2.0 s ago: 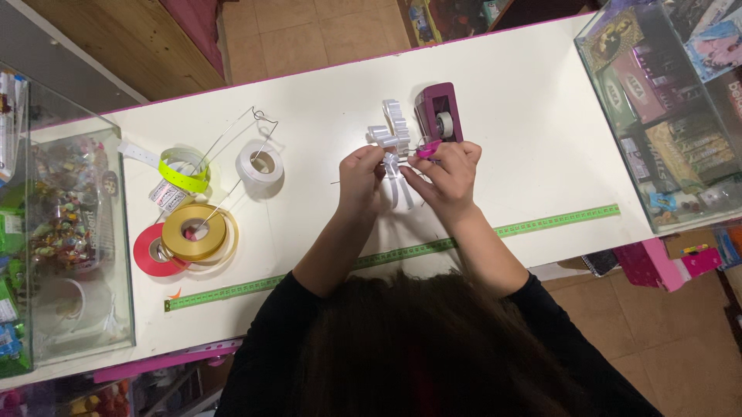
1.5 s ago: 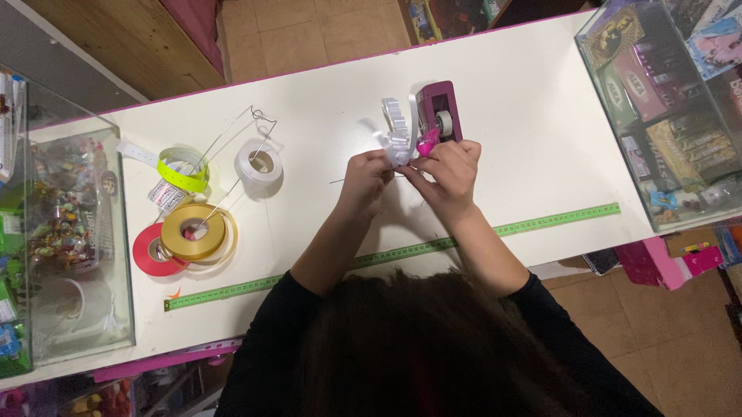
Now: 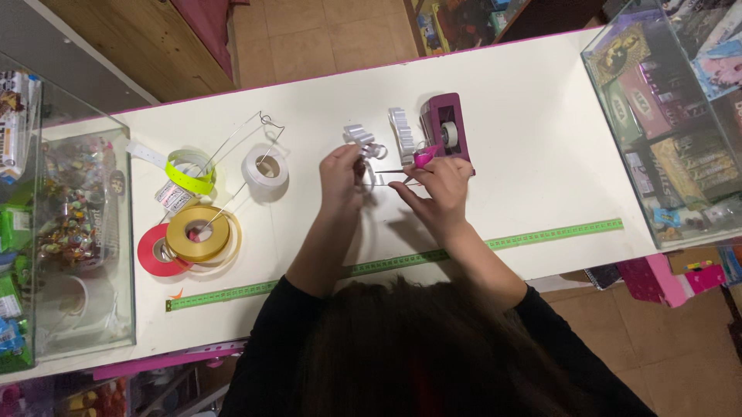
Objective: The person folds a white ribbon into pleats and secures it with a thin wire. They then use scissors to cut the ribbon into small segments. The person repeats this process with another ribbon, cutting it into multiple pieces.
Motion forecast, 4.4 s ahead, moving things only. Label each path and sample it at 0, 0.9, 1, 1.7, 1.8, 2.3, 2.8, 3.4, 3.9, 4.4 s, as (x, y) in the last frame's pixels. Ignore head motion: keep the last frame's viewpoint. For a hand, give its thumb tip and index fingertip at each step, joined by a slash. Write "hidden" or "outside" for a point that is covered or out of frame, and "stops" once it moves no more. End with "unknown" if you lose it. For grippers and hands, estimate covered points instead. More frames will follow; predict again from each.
pleated white ribbon bow with curled tails: (363, 141) (398, 151) (397, 151) (315, 119) (327, 119) (370, 131) (358, 134) (366, 158) (383, 150) (413, 132)
pink and purple scissors: (414, 168) (422, 176) (422, 176) (420, 209) (428, 191) (418, 193) (392, 219) (395, 226) stops
left hand: (365, 147)/(363, 150) (400, 170)/(398, 171) (399, 169)/(398, 169) (318, 128)/(316, 131) (330, 129)/(328, 131) (384, 147)/(380, 139) (369, 156)/(375, 133) (374, 182)/(384, 170) (403, 182)/(409, 179) (402, 186)/(418, 185)
right hand: (393, 178)/(406, 171) (399, 177)/(412, 178) (399, 178)/(412, 180) (402, 220)/(412, 214) (405, 194)/(416, 190) (412, 201)/(409, 180) (390, 217)/(394, 211) (373, 160)/(378, 132) (388, 145)/(398, 128) (422, 115)/(437, 116)

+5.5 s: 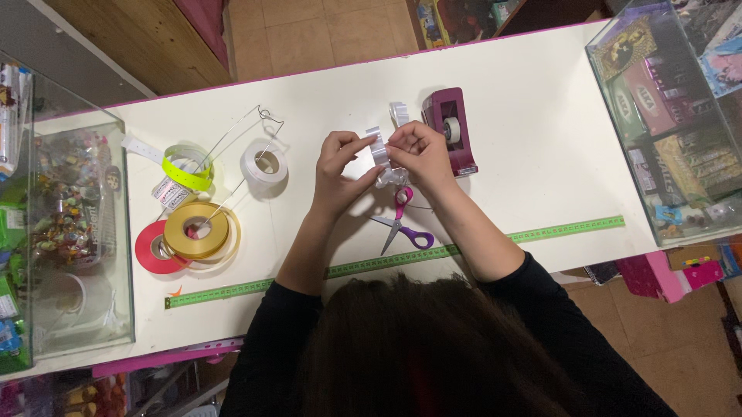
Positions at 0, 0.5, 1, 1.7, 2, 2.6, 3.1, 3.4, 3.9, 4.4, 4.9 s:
pleated white ribbon bow with curled tails: (380, 154) (378, 153) (380, 151) (383, 145) (383, 148) (374, 144) stops
left hand: (384, 166)/(374, 136) (384, 166)/(371, 134) (386, 168)/(359, 121) (381, 162)/(364, 144) (382, 160)/(368, 153) (380, 161)/(374, 144) stops
right hand: (384, 149)/(393, 138) (380, 153)/(389, 141) (383, 148)/(393, 138) (385, 145)/(392, 139) (386, 145)/(390, 139) (386, 145)/(386, 139) (379, 156)/(382, 147) (380, 157)/(381, 148) (381, 156)/(379, 152) (380, 156)/(383, 155) (379, 158)/(382, 158)

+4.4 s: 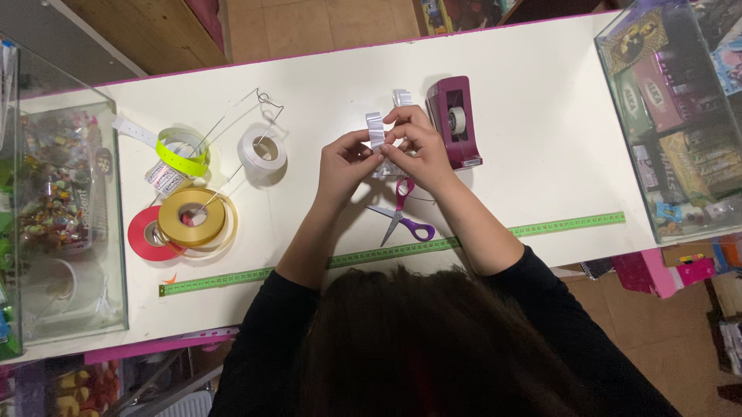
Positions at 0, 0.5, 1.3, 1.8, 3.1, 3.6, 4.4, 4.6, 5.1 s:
pleated white ribbon bow with curled tails: (376, 134) (375, 133) (379, 135) (387, 141) (383, 143) (375, 140) (360, 130) (354, 126) (349, 128)
left hand: (387, 158)/(378, 135) (385, 155)/(377, 131) (386, 159)/(383, 141) (392, 167)/(390, 146) (386, 151)/(384, 145) (375, 149)/(372, 145) (353, 135)/(353, 133) (350, 135)/(349, 134) (341, 135)/(341, 135)
right hand: (383, 145)/(386, 144) (381, 147)/(385, 147) (390, 133)/(391, 118) (392, 141)/(397, 110) (392, 144)/(396, 124) (387, 137)/(365, 141) (382, 148)/(374, 157) (389, 139)/(382, 132) (407, 134)/(403, 142)

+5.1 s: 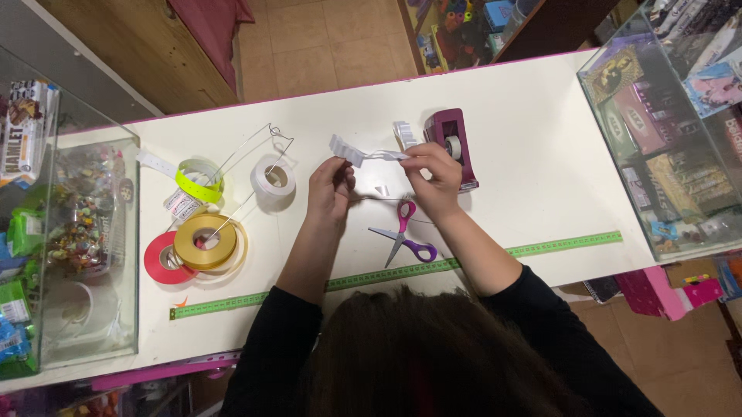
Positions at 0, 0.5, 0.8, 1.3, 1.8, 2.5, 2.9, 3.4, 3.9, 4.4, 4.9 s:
pleated white ribbon bow with curled tails: (351, 153) (330, 150) (357, 156) (345, 150) (328, 148) (328, 146) (365, 159) (364, 154) (330, 146) (369, 140) (394, 146)
left hand: (344, 161)/(344, 161) (329, 157)/(324, 161) (352, 162)/(350, 162) (339, 152)/(338, 152) (320, 153)/(321, 149) (326, 154)/(326, 151) (361, 167)/(358, 162) (365, 164)/(363, 160) (324, 149)/(324, 146) (365, 148)/(366, 144) (388, 153)/(391, 157)
right hand: (404, 157)/(400, 164) (412, 178)/(410, 173) (389, 156)/(395, 135) (363, 188)/(358, 199) (365, 202)/(370, 215) (370, 246)/(380, 262) (405, 149)/(396, 145) (376, 173)/(368, 180) (366, 185)/(366, 201) (378, 263)/(387, 272) (378, 252)/(374, 258)

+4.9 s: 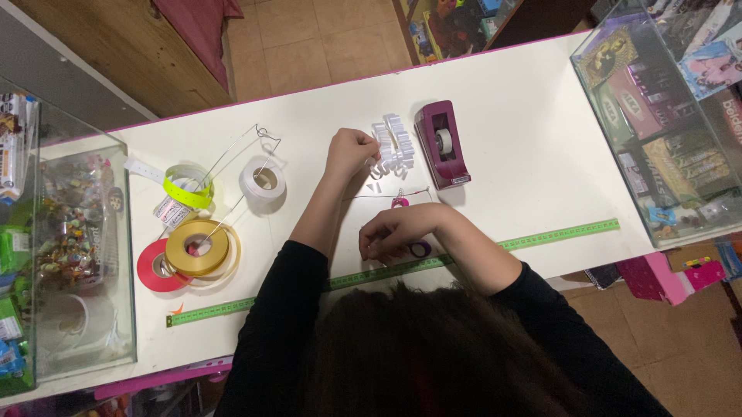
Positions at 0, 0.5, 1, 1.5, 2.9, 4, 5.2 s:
pink and purple scissors: (401, 234) (401, 234) (401, 234) (401, 234) (401, 234) (401, 234) (386, 240)
white ribbon roll: (263, 180) (263, 180) (259, 181) (279, 184) (278, 186) stops
long white ribbon strip: hidden hidden hidden hidden (378, 168) (403, 162) (389, 167)
left hand: (378, 151)/(381, 155) (351, 157)/(352, 148) (257, 205)/(234, 167) (278, 196)/(269, 179) (293, 190)/(294, 172) (290, 193)/(293, 190) (290, 187)/(295, 187)
right hand: (369, 254)/(366, 261) (360, 231)/(355, 236) (336, 206)/(335, 204) (285, 206)/(291, 178) (457, 155)/(472, 127) (509, 134)/(521, 121) (418, 249)/(389, 224)

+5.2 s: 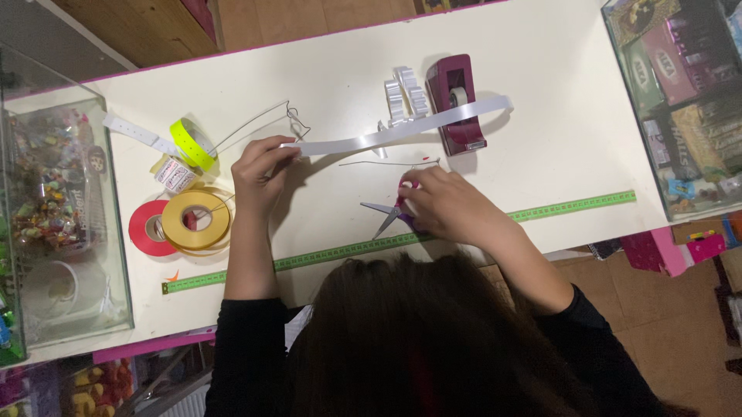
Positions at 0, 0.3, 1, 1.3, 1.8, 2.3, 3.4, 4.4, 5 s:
pink and purple scissors: (398, 211) (398, 208) (327, 200) (313, 188) (312, 180) (310, 177) (338, 185) (446, 177) (437, 179)
white ribbon roll: (276, 153) (277, 152) (276, 150) (273, 147) (274, 147) (271, 146) (263, 128) (257, 145) (257, 145)
long white ribbon strip: (403, 131) (403, 130) (403, 129) (404, 124) (403, 125) (402, 124) (407, 121) (447, 124) (317, 115)
left hand: (294, 151)/(299, 152) (295, 154)/(299, 152) (295, 153)/(295, 150) (291, 150)/(293, 149) (292, 150)/(292, 148) (291, 149)/(291, 148) (288, 148)/(263, 118) (384, 172)/(391, 159) (338, 152)/(320, 121)
right hand: (431, 221)/(400, 194) (421, 225)/(408, 201) (320, 201)/(318, 214) (306, 191)/(306, 202) (305, 188)/(303, 189) (306, 186)/(303, 187) (337, 201)/(332, 200) (438, 178)/(424, 176) (434, 179)/(417, 173)

